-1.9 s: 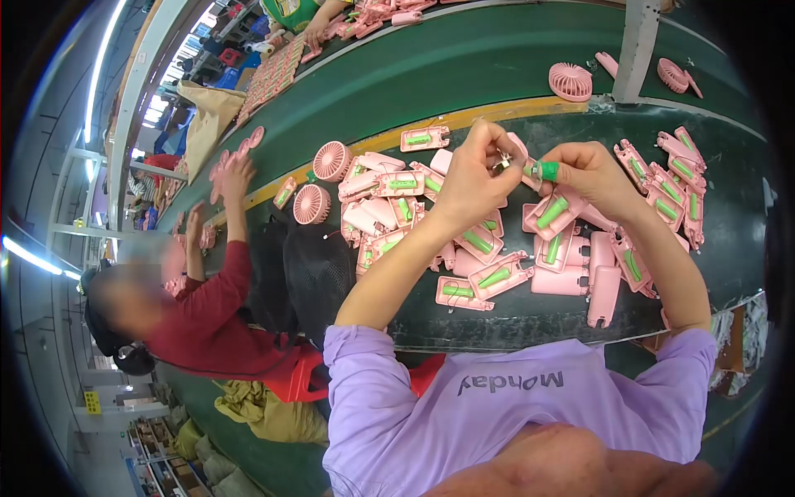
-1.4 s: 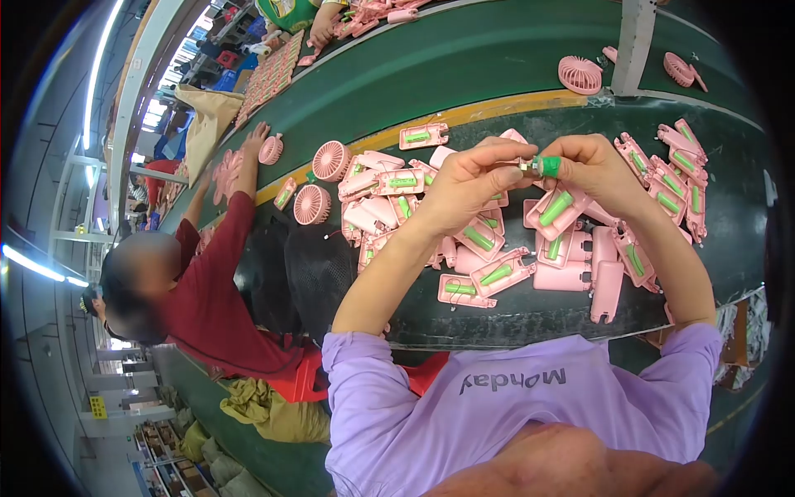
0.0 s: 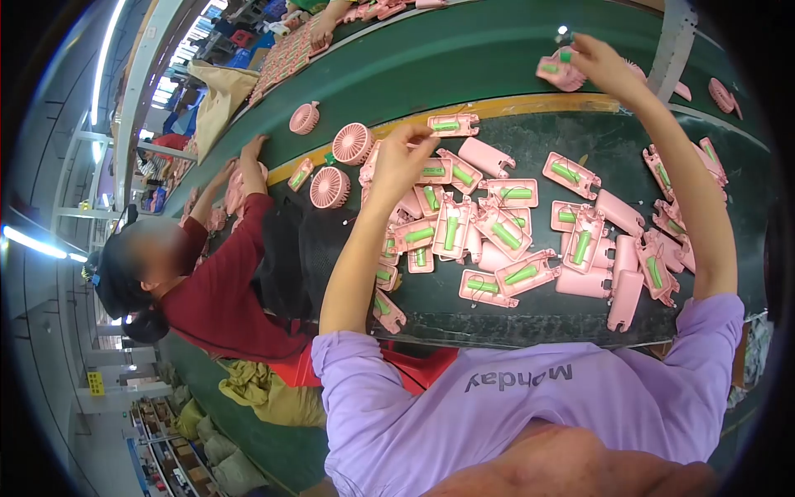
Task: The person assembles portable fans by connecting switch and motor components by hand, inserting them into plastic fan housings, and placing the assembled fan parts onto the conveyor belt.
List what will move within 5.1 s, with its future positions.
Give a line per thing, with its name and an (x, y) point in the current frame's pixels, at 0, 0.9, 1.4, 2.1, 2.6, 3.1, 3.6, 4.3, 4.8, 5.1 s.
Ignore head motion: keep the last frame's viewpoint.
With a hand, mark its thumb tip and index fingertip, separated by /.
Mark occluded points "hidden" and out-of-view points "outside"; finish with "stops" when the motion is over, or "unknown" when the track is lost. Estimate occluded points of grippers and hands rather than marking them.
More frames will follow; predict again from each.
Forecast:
pink round fan head: (565, 76) (696, 87) stops
pink housing with green battery: (553, 68) (657, 66) stops
pink round fan head: (353, 143) (353, 143) (344, 147) (523, 125) (599, 187) (586, 209) (602, 215) (575, 96) (589, 35) (589, 35)
pink housing with green battery: hidden (650, 181) (620, 196) (610, 172) (640, 194) (629, 211) (628, 216) (600, 68) (588, 68) (588, 68)
pink housing with green battery: (571, 175) (571, 175) (571, 175) (571, 175) (571, 175) (571, 175) (571, 175) (571, 175) (571, 175) (568, 137)
left hand: (436, 142)/(432, 136) (449, 124)/(435, 105) (394, 112)/(369, 116) (482, 87)/(479, 83) (568, 149)/(569, 129) (570, 160)/(568, 132) (574, 172)/(574, 144) (522, 142)/(520, 135) (505, 169)/(494, 148) (503, 171)/(493, 153)
right hand: (570, 57)/(566, 44) (633, 138)/(621, 131) (630, 158)/(621, 147) (607, 136)/(599, 126) (603, 143)/(587, 136) (596, 166)/(584, 164) (595, 170)/(588, 172) (585, 36)/(576, 40) (591, 156)/(590, 149) (593, 141)/(588, 142)

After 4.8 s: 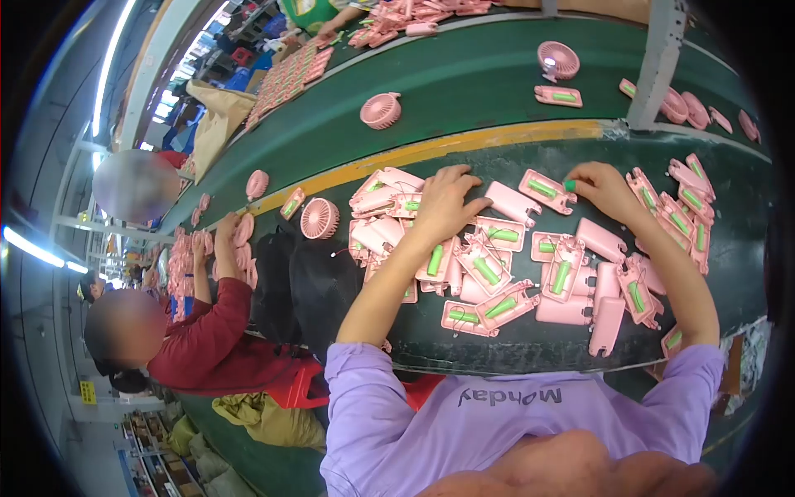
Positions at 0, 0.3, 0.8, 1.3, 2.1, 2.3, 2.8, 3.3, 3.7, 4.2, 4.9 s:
pink round fan head: (380, 111) (380, 111) (380, 111) (380, 111) (380, 111) (380, 111) (380, 111) (380, 111) (380, 111) (507, 70) (439, 110)
pink housing with green battery: (547, 190) (548, 168) (547, 165) (568, 155) (573, 156) (569, 153) (570, 154) (575, 157) (593, 151) (563, 159) (563, 154)
left hand: (486, 202)/(476, 181) (484, 204)/(475, 186) (394, 184)/(378, 173) (478, 166)/(469, 160) (400, 218)/(368, 210) (423, 208)/(404, 197) (505, 199)/(499, 189) (424, 182)/(417, 168) (479, 189)/(482, 176) (505, 97)/(493, 72) (469, 133)/(467, 119)
right hand: (572, 185)/(571, 178) (574, 170)/(570, 170) (576, 164)/(570, 157) (600, 139)/(593, 125) (593, 144)/(587, 133) (591, 145)/(584, 135) (588, 147)/(580, 137) (587, 139)/(579, 132) (602, 118)/(592, 111) (570, 137)/(561, 129) (572, 136)/(571, 129)

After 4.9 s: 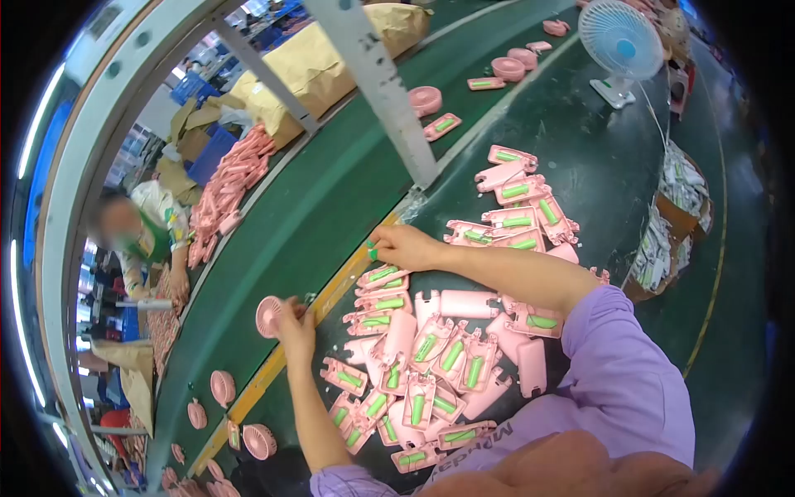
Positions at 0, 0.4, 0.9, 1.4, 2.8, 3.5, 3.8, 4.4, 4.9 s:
pink round fan head: (271, 317) (288, 291) (290, 288) (305, 289) (312, 295) (327, 288) (333, 286) (368, 239) (355, 233)
pink housing with green battery: (383, 275) (347, 318) (288, 335) (276, 362) (255, 393) (258, 397) (282, 313) (263, 286) (263, 286)
pink round fan head: (222, 388) (222, 388) (222, 388) (222, 388) (222, 388) (222, 388) (222, 388) (222, 388) (295, 283)
left hand: (308, 310)/(299, 299) (305, 321)/(297, 312) (297, 317)/(291, 317) (313, 317)/(304, 307) (321, 326)/(309, 313) (324, 328)/(315, 315) (276, 323)/(263, 312) (262, 356)/(258, 354) (290, 323)/(287, 315)
right hand: (379, 253)/(376, 244) (378, 244)/(373, 239) (337, 256)/(327, 252) (336, 291)/(331, 290) (325, 310)/(326, 312) (331, 315)/(332, 313) (337, 221)/(332, 223) (350, 227)/(357, 219) (354, 262)/(343, 251)

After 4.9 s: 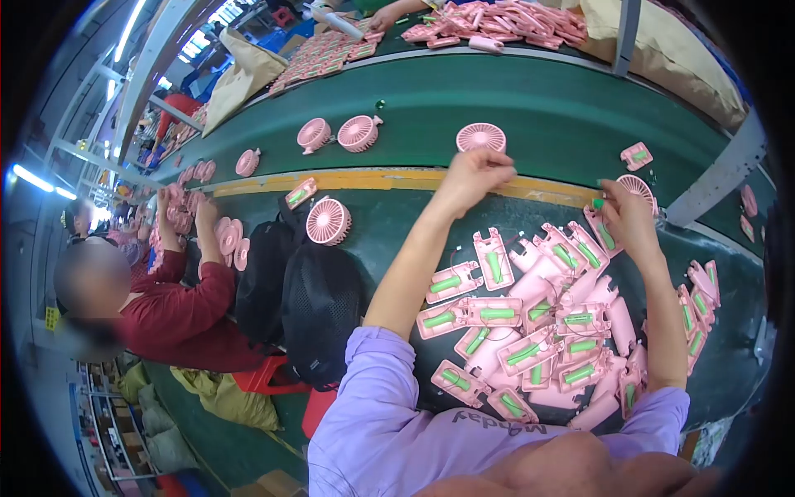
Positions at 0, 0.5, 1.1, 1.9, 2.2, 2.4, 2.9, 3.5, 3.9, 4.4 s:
pink round fan head: (481, 140) (504, 156) (531, 165) (576, 178) (581, 183) (576, 185) (635, 173) stops
pink housing with green battery: (604, 230) (593, 227) (583, 228) (599, 237) (602, 237) (605, 211) (656, 177) stops
pink round fan head: (358, 133) (358, 133) (358, 133) (358, 133) (358, 133) (358, 133) (428, 127) (434, 138) (479, 150) (536, 166)
pink housing with green battery: hidden hidden hidden (603, 252) (603, 252) (603, 252) (603, 252) (611, 217) (591, 208) (600, 225)
left hand: (510, 174)/(511, 164) (535, 201)/(529, 181) (556, 205)/(558, 187) (565, 218)/(569, 200) (564, 218)/(566, 197) (540, 186)/(540, 162) (474, 136)/(464, 110) (468, 164)/(470, 155) (504, 177)/(514, 162) (557, 212)/(562, 194)
right hand: (606, 203)/(604, 184) (599, 196)/(592, 192) (590, 201)/(582, 195) (586, 220)/(578, 222) (577, 215)/(571, 218) (604, 180)/(594, 182) (586, 214)/(585, 198) (614, 183)/(600, 180) (605, 184)/(596, 188) (590, 202)/(582, 198)

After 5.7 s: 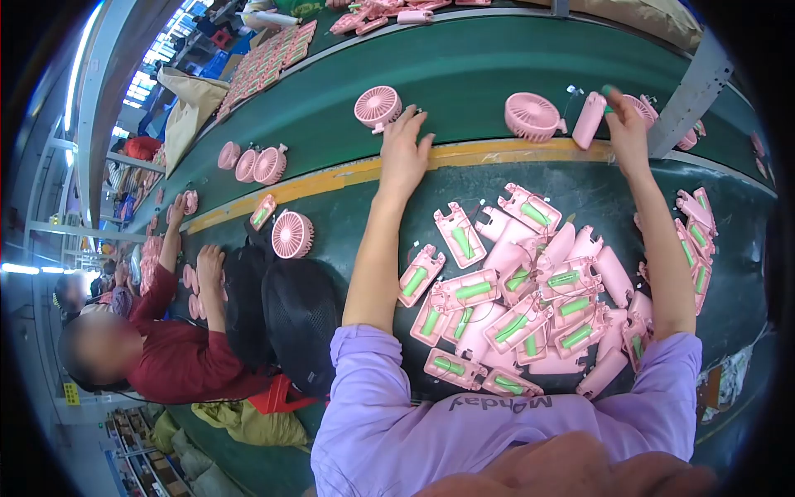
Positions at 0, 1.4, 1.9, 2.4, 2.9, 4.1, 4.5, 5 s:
pink round fan head: (532, 116) (636, 116) stops
pink housing with green battery: (589, 119) (623, 115) (623, 115) (623, 115) (623, 115) hidden hidden hidden
pink round fan head: (378, 107) (486, 126) (495, 130) (500, 130) (502, 130) (619, 118) stops
pink housing with green battery: (530, 209) (544, 194) (538, 193) (541, 199) (539, 206) (643, 115) stops
pink round fan head: (270, 164) (270, 164) (270, 164) (270, 164) (270, 164) (348, 129) (349, 135) (408, 129)
pink housing with green battery: hidden hidden hidden hidden hidden (536, 220) (570, 181) (556, 184)
left hand: (430, 137)/(422, 114) (515, 169)/(514, 146) (521, 181)/(519, 153) (524, 185)/(522, 165) (521, 183)/(518, 163) (380, 139)/(378, 132) (382, 143)/(376, 136) (463, 146)/(459, 122)
right hand: (610, 109)/(606, 90) (542, 164)/(529, 151) (540, 167)/(527, 160) (538, 173)/(530, 175) (535, 176)/(527, 178) (554, 185)/(548, 187) (571, 147)/(560, 142) (560, 151)/(547, 141)

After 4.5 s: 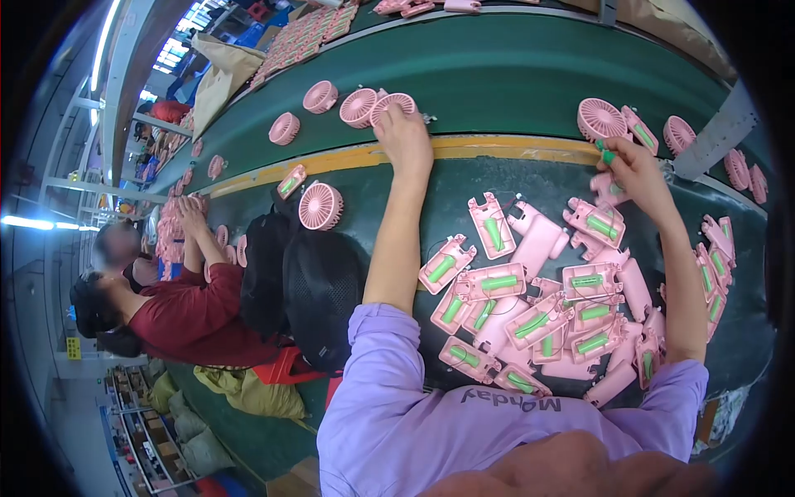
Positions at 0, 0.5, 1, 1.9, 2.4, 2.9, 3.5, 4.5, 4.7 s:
pink round fan head: (393, 112) (462, 111) (525, 122) (553, 131) (552, 122) (609, 118) stops
pink housing with green battery: (609, 188) (597, 188) (588, 195) (594, 211) (608, 139) (641, 119) stops
pink round fan head: (360, 107) (360, 107) (360, 107) (360, 107) (360, 107) (438, 96) (446, 89) (552, 125) (551, 125)
pink housing with green battery: (596, 222) (596, 222) (596, 222) (596, 222) (596, 222) (596, 222) (597, 180) (610, 199) (608, 200)
left hand: (422, 125)/(417, 117) (506, 137)/(505, 114) (554, 169)/(558, 148) (559, 188)/(561, 167) (511, 135)/(508, 99) (445, 122)/(434, 106) (455, 129)/(446, 117) (556, 181)/(563, 163) (554, 183)/(559, 165)
right hand: (610, 155)/(599, 148) (600, 157)/(588, 146) (583, 169)/(575, 167) (579, 185)/(572, 182) (628, 128)/(619, 116) (574, 209)/(562, 187) (594, 157)/(581, 148) (577, 183)/(569, 180) (575, 188)/(568, 184)

